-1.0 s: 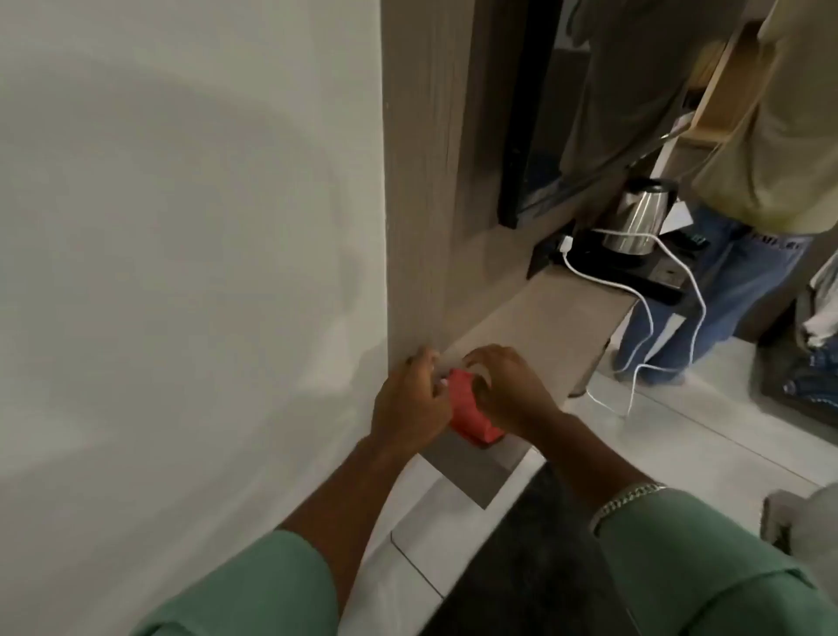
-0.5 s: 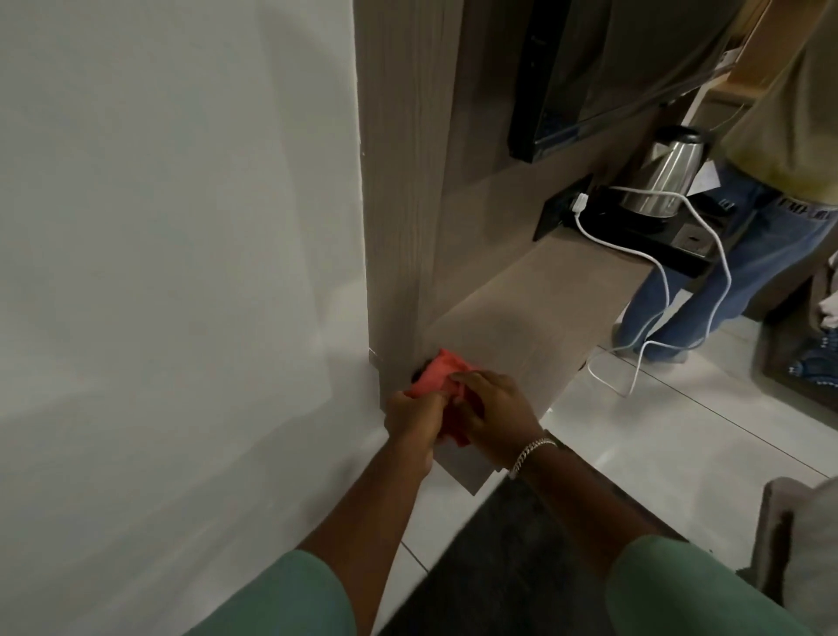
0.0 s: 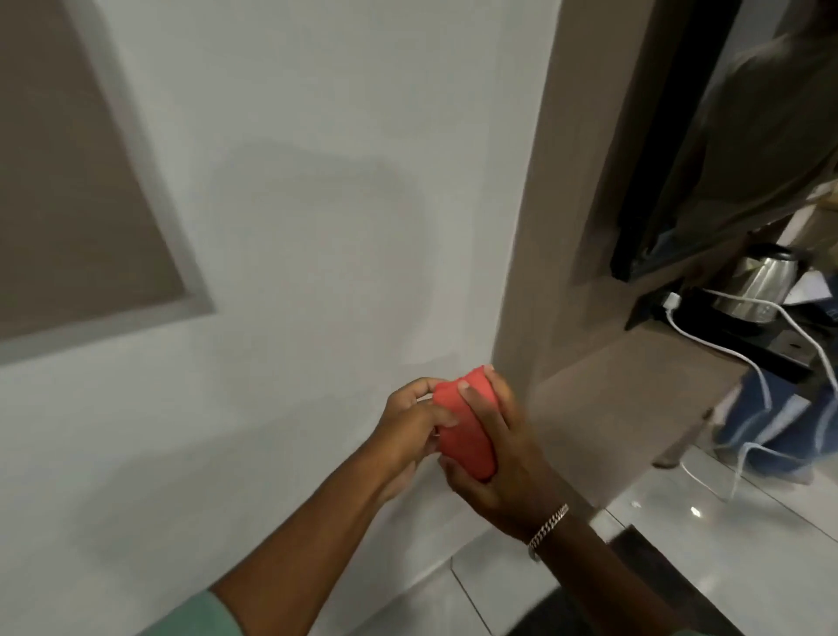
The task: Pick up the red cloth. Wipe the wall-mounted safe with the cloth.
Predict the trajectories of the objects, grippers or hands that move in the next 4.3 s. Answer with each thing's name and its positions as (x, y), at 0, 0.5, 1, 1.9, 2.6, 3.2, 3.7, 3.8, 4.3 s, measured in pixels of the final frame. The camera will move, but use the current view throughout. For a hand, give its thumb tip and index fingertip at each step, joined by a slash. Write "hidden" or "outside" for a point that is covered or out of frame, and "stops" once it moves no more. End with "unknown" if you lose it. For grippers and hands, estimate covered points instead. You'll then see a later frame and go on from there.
red cloth: (466, 422) outside outside outside outside outside outside outside outside
right hand: (440, 457)/(459, 380) outside outside outside outside outside outside outside outside

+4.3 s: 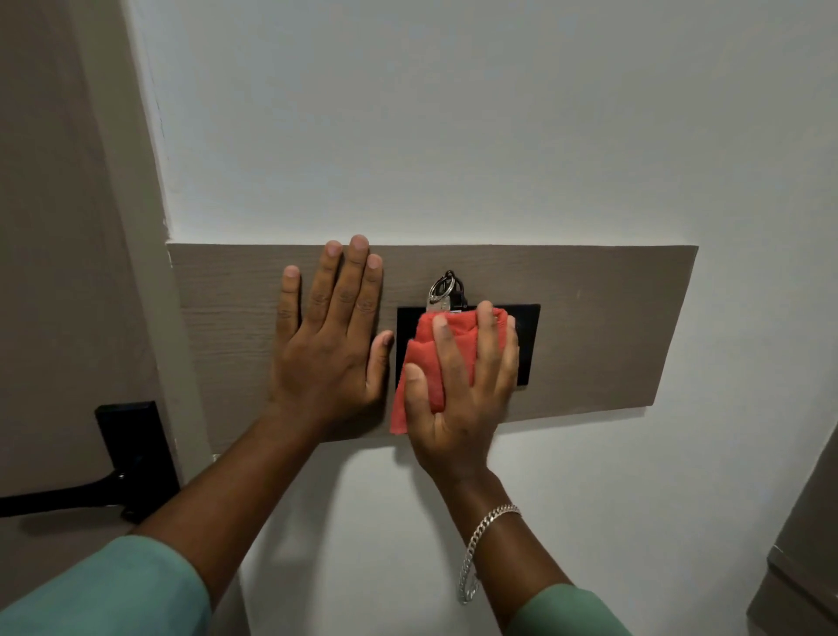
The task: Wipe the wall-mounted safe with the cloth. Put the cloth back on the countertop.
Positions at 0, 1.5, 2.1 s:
red cloth: (450, 365) (689, 487) outside
left hand: (383, 326)/(365, 254) (664, 459)/(666, 455) outside
right hand: (417, 367)/(442, 319) (708, 499)/(671, 463) outside

